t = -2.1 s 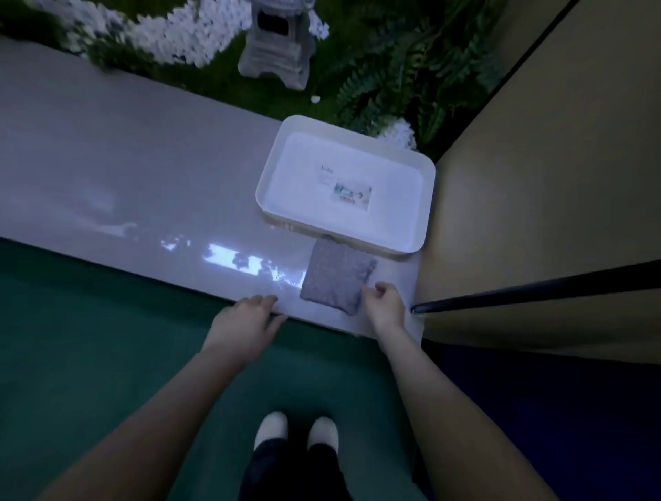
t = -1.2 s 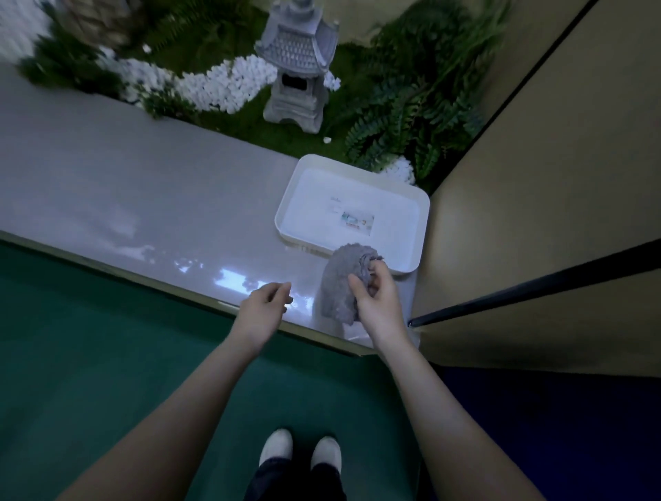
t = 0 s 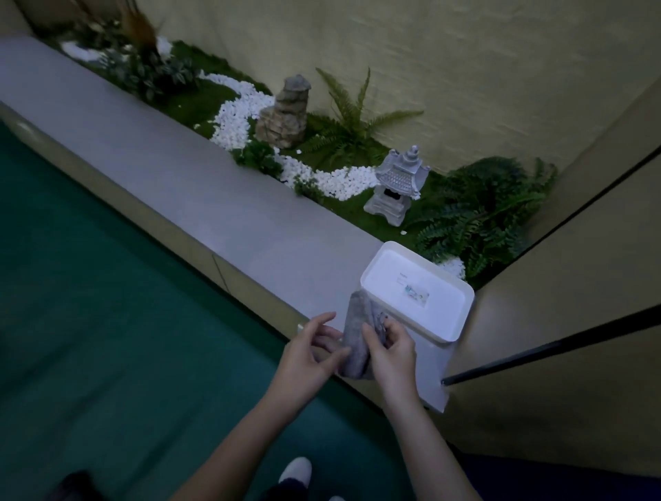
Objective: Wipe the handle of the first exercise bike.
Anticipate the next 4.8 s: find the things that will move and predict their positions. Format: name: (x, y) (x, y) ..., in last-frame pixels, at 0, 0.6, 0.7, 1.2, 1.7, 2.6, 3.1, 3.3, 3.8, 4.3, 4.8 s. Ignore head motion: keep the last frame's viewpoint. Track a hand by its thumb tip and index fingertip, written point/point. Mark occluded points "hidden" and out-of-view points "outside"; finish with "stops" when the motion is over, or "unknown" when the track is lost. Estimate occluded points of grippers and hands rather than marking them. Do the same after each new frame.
gray towel: (360, 331) (318, 399) (293, 426) outside outside hidden hidden hidden hidden hidden hidden
left hand: (346, 349)/(340, 317) (235, 493)/(223, 472) outside outside unknown
right hand: (365, 327)/(366, 325) (321, 388)/(316, 382) (297, 415)/(289, 409) outside unknown

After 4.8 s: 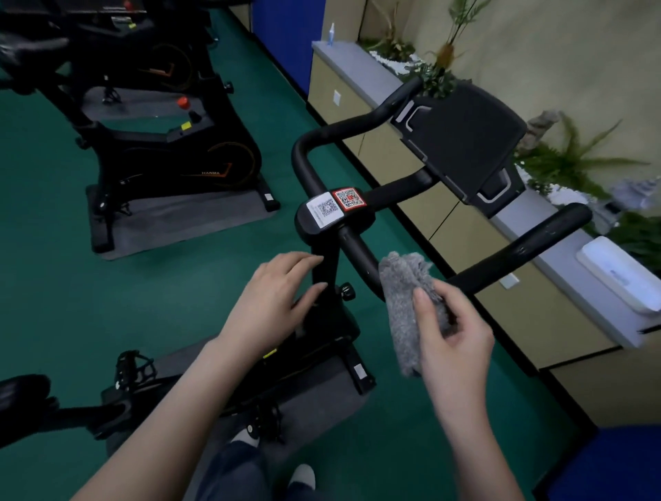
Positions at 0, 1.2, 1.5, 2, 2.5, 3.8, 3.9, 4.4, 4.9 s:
gray towel: (408, 307) (359, 233) (345, 238) (342, 244) (365, 259) (368, 244) (381, 260) (326, 289) (313, 267)
left hand: (323, 284)/(320, 257) (332, 222)/(337, 201) (329, 219)/(336, 200) (325, 221)/(334, 201) (341, 245)/(348, 209) (341, 247)/(358, 225) (342, 247)/(356, 228) (340, 241)/(355, 229) (338, 231)/(354, 225)
right hand: (417, 292)/(416, 279) (349, 230)/(360, 225) (340, 236)/(348, 231) (339, 242)/(346, 232) (359, 257)/(368, 248) (369, 241)/(373, 236) (380, 259)/(388, 254) (349, 293)/(350, 286) (341, 264)/(340, 261)

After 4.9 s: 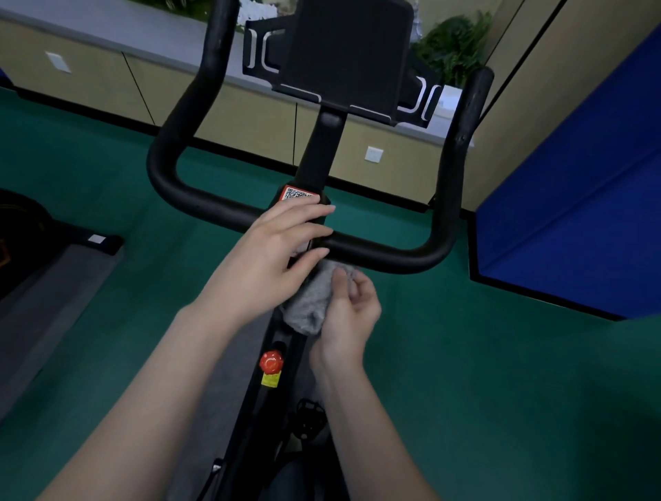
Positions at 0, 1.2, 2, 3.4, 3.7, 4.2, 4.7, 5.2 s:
gray towel: (315, 299) (426, 293) (443, 261) (445, 266) (445, 270) (417, 284) (464, 245) (461, 203)
left hand: (325, 248)/(330, 228) (392, 263)/(379, 242) (386, 263)/(369, 244) (409, 259)/(397, 244) (409, 258)/(401, 247) (410, 256)/(402, 248) (435, 253)/(421, 248) (439, 251)/(424, 246)
right hand: (338, 272)/(337, 271) (426, 281)/(433, 271) (397, 232)/(395, 236) (450, 264)/(461, 258) (453, 270)/(462, 266) (441, 262)/(430, 258) (464, 236)/(472, 223) (440, 199)/(432, 193)

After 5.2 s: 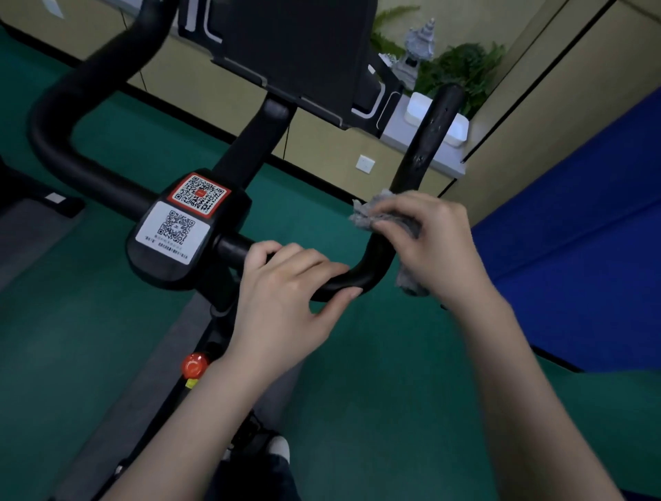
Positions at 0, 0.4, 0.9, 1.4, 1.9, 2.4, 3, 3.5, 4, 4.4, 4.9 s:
gray towel: (398, 229) (395, 230) (394, 248) (406, 232) (415, 232) (395, 244) (389, 291) (416, 204) (414, 176) (405, 176) (407, 177)
left hand: (359, 281)/(347, 272) (361, 282)/(347, 271) (358, 280)/(342, 271) (361, 271)/(344, 268) (392, 247)/(371, 237) (393, 245)/(374, 232) (410, 237)/(380, 221) (405, 233)/(383, 220) (405, 230)/(382, 222) (404, 230)/(377, 224) (403, 225)/(379, 215)
right hand: (375, 220)/(368, 212) (353, 228)/(349, 224) (347, 242)/(345, 237) (406, 221)/(404, 209) (423, 225)/(429, 218) (405, 229)/(402, 224) (406, 249)/(391, 247) (404, 202)/(403, 192) (393, 170)/(389, 167) (379, 169)/(380, 172) (378, 168)/(379, 168)

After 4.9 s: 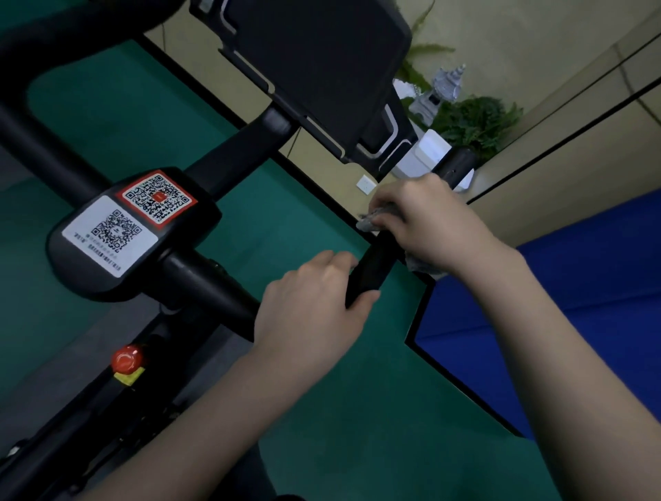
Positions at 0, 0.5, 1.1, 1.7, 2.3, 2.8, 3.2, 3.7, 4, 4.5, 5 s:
gray towel: (398, 229) (411, 245) (394, 267) (365, 289) (422, 243) (440, 207) (436, 202) (427, 206) (429, 195) (465, 157) (474, 163)
left hand: (380, 284)/(358, 264) (386, 256)/(381, 231) (390, 261)/(390, 234) (393, 264)/(399, 237) (400, 244)/(396, 217) (401, 242)/(398, 220) (403, 240)/(399, 221) (404, 239)/(393, 220) (406, 234)/(394, 218) (428, 209)/(417, 186) (419, 208)/(418, 187)
right hand: (371, 212)/(372, 212) (409, 242)/(412, 230) (404, 258)/(407, 252) (385, 249)/(370, 243) (419, 235)/(425, 229) (435, 201)/(441, 192) (424, 196)/(422, 189) (392, 195)/(394, 194) (397, 177)/(403, 179) (457, 136)/(455, 133) (484, 136)/(480, 130)

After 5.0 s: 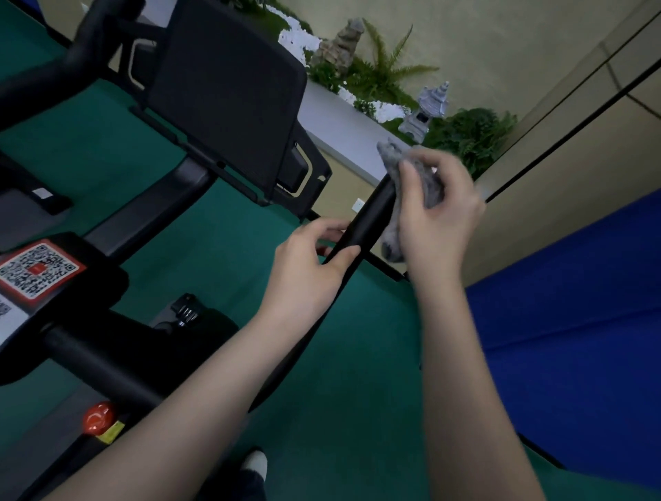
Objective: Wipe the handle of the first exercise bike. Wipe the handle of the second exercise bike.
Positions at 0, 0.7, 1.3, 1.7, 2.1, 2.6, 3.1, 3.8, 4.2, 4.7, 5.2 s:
gray towel: (405, 191) (372, 272) (369, 280) (364, 328) (379, 414) outside outside outside (608, 438) (591, 340) (550, 259)
left hand: (356, 244)/(354, 221) (355, 245)/(355, 223) (351, 249)/(352, 222) (339, 267)/(340, 234) (356, 340)/(359, 296) (390, 455)/(396, 407) outside/(413, 498) (461, 492)/(443, 454) (488, 364)/(468, 342) (494, 296)/(474, 281) (481, 250)/(459, 239)
right hand: (409, 163)/(405, 157) (383, 230)/(375, 232) (380, 256)/(379, 251) (372, 299)/(368, 292) (391, 378)/(390, 370) outside outside outside (610, 416)/(611, 412) (590, 323)/(588, 320) (546, 244)/(545, 242)

